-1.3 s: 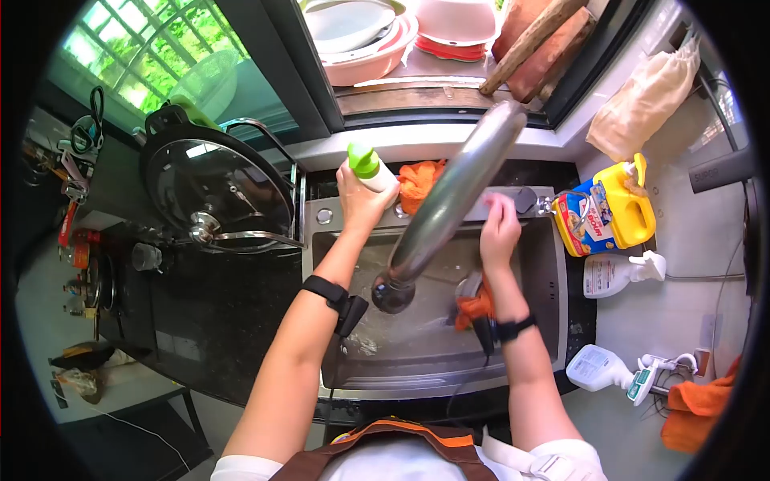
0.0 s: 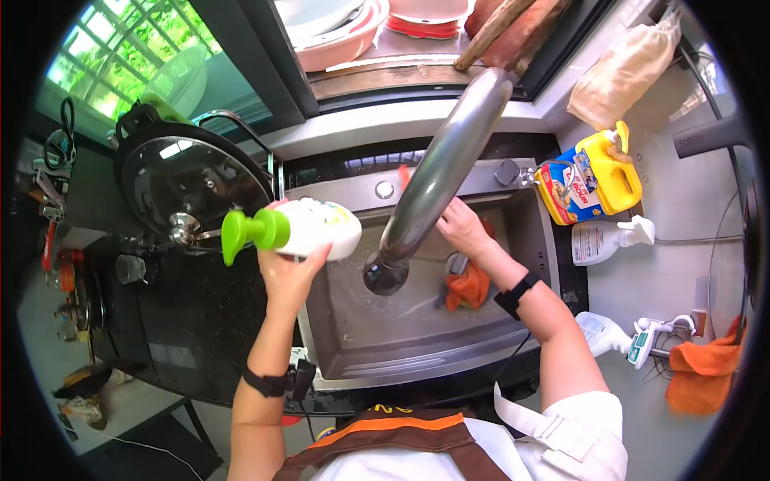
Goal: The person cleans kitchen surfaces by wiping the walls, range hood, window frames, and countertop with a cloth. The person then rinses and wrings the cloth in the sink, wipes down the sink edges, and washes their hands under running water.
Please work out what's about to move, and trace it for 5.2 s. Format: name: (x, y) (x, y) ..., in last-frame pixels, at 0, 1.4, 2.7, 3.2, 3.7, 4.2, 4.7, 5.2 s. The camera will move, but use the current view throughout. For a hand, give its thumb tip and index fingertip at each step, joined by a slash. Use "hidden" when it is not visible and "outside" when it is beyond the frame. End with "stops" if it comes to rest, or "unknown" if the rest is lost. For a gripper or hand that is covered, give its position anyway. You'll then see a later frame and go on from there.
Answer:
white soap bottle with green pump: (303, 230) (327, 148) (324, 148) (339, 158) stops
orange cloth: (443, 204) (522, 135) (468, 95) (546, 238) (556, 373) (589, 386) (588, 293) (559, 311)
white spray bottle with teal label: (611, 337) (611, 337) (611, 337) (611, 337) (611, 337) (593, 326) (570, 311) (610, 339)
left hand: (330, 243)/(281, 199) (349, 158)/(304, 140) (345, 149)/(297, 141) (332, 155)/(278, 147) (521, 357)/(533, 347) (600, 344)/(609, 316) (576, 333)/(597, 297) (600, 348)/(623, 324)
right hand: (440, 223)/(438, 215) (507, 128)/(516, 124) (474, 120)/(474, 114) (545, 261)/(544, 251) (560, 384)/(562, 377) (605, 389)/(604, 374) (570, 282)/(591, 274) (536, 317)/(552, 300)

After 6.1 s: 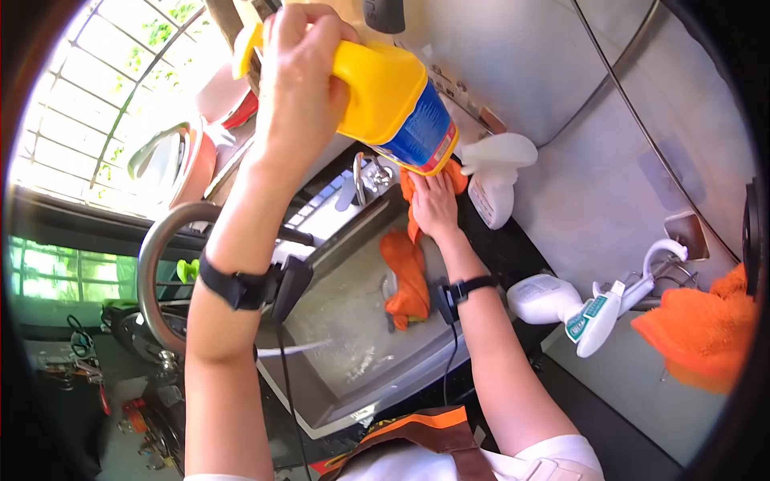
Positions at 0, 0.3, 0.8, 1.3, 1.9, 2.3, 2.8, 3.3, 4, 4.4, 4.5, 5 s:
orange cloth: (433, 185) (391, 178) (441, 207) (486, 262) (440, 227) (411, 264) (354, 270) (342, 339) (311, 360) (327, 368) (337, 362) (342, 353)
yellow detergent jug with blue label: (385, 102) (369, 92) (410, 127) (387, 138) stops
left hand: (322, 71)/(352, 38) (312, 65)/(336, 38) (386, 94)/(406, 75) (510, 174)/(500, 138) (506, 150)/(492, 99) (520, 165)/(508, 128) (342, 337)/(341, 335) (334, 336)/(336, 333) (287, 356)/(308, 337) (321, 376)/(332, 377) (340, 370)/(344, 368) (344, 379)/(347, 376)
right hand: (415, 190)/(414, 166) (368, 126)/(372, 105) (428, 223)/(426, 199) (466, 268)/(492, 249) (439, 191)/(448, 172) (411, 276)/(405, 273) (342, 306)/(335, 292) (339, 341)/(336, 335) (281, 348)/(285, 342) (308, 353)/(312, 349) (317, 350)/(320, 349) (320, 286)/(329, 264)

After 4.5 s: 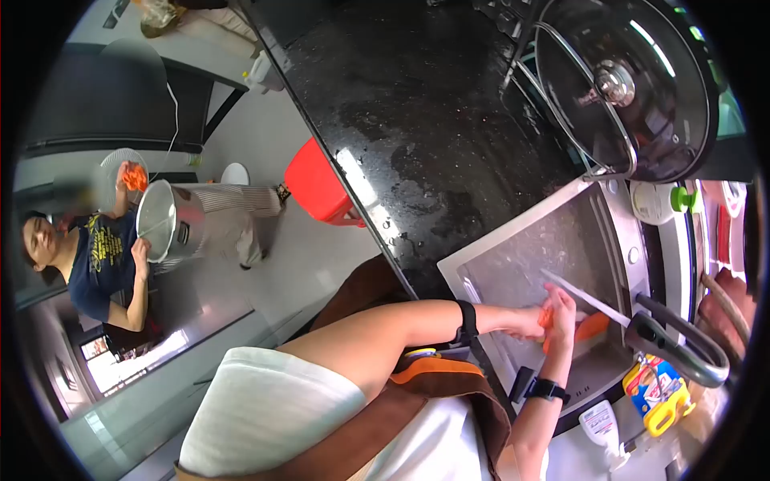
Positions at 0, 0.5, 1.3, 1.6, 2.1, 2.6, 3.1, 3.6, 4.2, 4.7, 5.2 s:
orange cloth: (549, 320) (561, 336) (538, 319) (530, 307) (533, 321) (534, 339) (522, 303) (435, 187) (357, 108) (387, 31) (480, 109)
left hand: (549, 334)/(546, 334) (541, 341)/(536, 333) (549, 311)/(545, 317) (550, 286)/(553, 284) (545, 321)/(543, 310) (539, 339)/(549, 326) (510, 275)/(523, 258) (357, 142)/(372, 121) (360, 95)/(335, 72) (392, 21)/outside (490, 121)/(507, 83)
right hand: (556, 286)/(550, 280) (618, 335)/(625, 338) (546, 324)/(559, 304) (550, 346)/(563, 326) (561, 336)/(568, 324) (566, 357)/(574, 337) (568, 355)/(590, 320) (444, 267)/(434, 253) (457, 196)/(448, 189) (448, 206)/(441, 193) (463, 223)/(458, 211)

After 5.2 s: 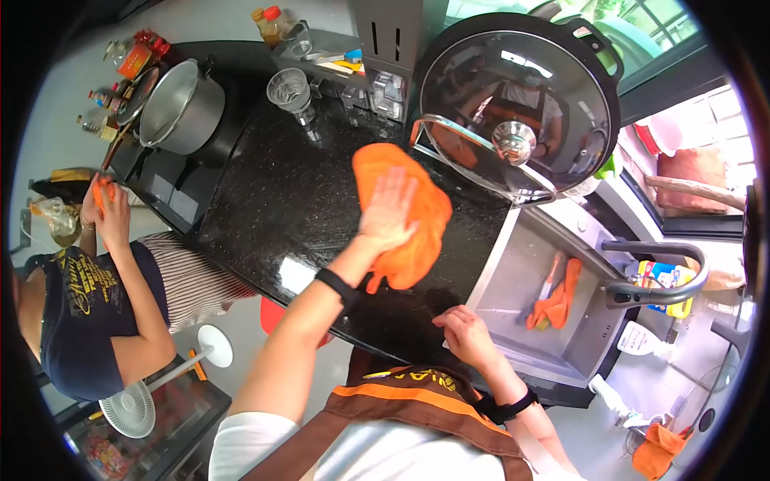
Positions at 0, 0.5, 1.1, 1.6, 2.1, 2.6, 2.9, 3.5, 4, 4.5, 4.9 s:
orange cloth: (402, 214) (465, 236) (468, 278) (449, 317) (565, 375) (587, 387) (581, 378) (599, 373) (614, 340) (625, 347) (595, 369)
white spray bottle with teal label: (612, 402) (612, 402) (612, 402) (612, 402) (612, 402) (612, 402) (611, 403) (610, 352) (575, 360) (629, 381) (623, 390)
left hand: (415, 219)/(412, 175) (481, 237)/(476, 196) (482, 307)/(490, 268) (437, 364)/(455, 332) (547, 393)/(563, 374) (598, 400)/(623, 383) (614, 408)/(624, 399) (616, 374)/(627, 362) (587, 380)/(598, 367) (630, 396)/(641, 390) (615, 396)/(629, 385)
right hand: (448, 325)/(440, 320) (484, 347)/(476, 346) (497, 348)/(489, 348) (471, 367)/(471, 355) (568, 396)/(576, 392) (576, 401)/(581, 398) (577, 390)/(586, 399) (609, 359)/(616, 364) (625, 327)/(637, 323) (614, 350)/(627, 344) (582, 373)/(597, 363)

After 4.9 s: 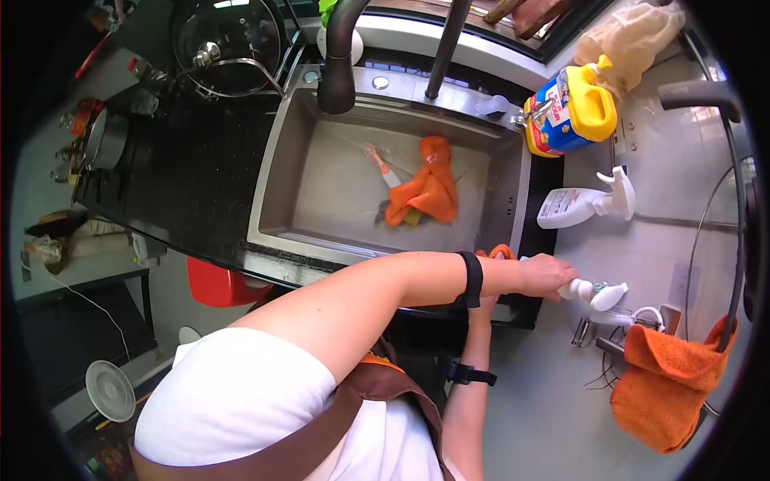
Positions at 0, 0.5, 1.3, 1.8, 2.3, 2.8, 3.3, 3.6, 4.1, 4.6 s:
orange cloth: (497, 256) (412, 187) (421, 210) (399, 195) (348, 126) (346, 171) (351, 149) (356, 169) (335, 166) (348, 194)
orange cloth: (427, 186) (427, 186) (427, 186) (427, 186) (427, 186) (424, 184) (376, 135) (347, 141) stops
white spray bottle with teal label: (574, 287) (521, 257) (485, 246) (569, 279) stops
left hand: (552, 295)/(572, 272) (408, 196)/(412, 170) (408, 231)/(414, 223) (390, 180)/(390, 183) (352, 100)/(355, 103) (351, 158)/(351, 151) (363, 140)/(382, 147) (343, 138)/(360, 140) (350, 170)/(359, 174) (367, 207)/(369, 210)
right hand: (470, 264)/(500, 248) (429, 189)/(433, 174) (493, 255)/(499, 249) (571, 279)/(582, 272) (488, 107)/(487, 89) (415, 198)/(419, 193) (348, 144)/(355, 142) (376, 138)/(362, 136) (328, 146)/(320, 146) (336, 160)/(334, 176)

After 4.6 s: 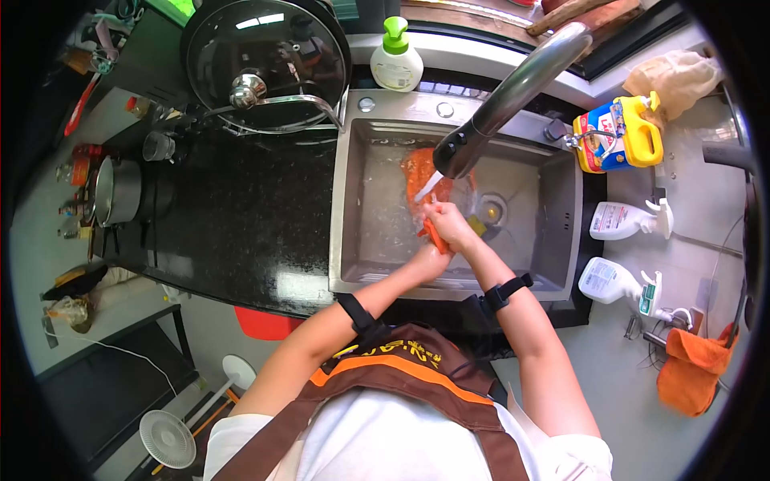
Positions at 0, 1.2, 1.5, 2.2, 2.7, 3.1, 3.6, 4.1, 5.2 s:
orange cloth: (436, 233) (394, 269) (350, 278) (375, 244) (426, 204) (438, 215) (425, 209) (434, 199) (457, 256)
left hand: (456, 245)/(455, 246) (366, 257)/(386, 270) (297, 250)/(320, 234) (377, 230)/(390, 200) (422, 161)/(427, 159) (416, 125)/(434, 144) (390, 157)/(414, 171) (415, 173)/(434, 172) (478, 254)/(474, 255)
right hand: (420, 200)/(420, 216) (407, 249)/(405, 235) (376, 238)/(388, 233) (392, 222)/(388, 174) (433, 168)/(431, 165) (430, 157)/(431, 160) (427, 163)/(421, 164) (442, 155)/(429, 145) (439, 201)/(435, 210)

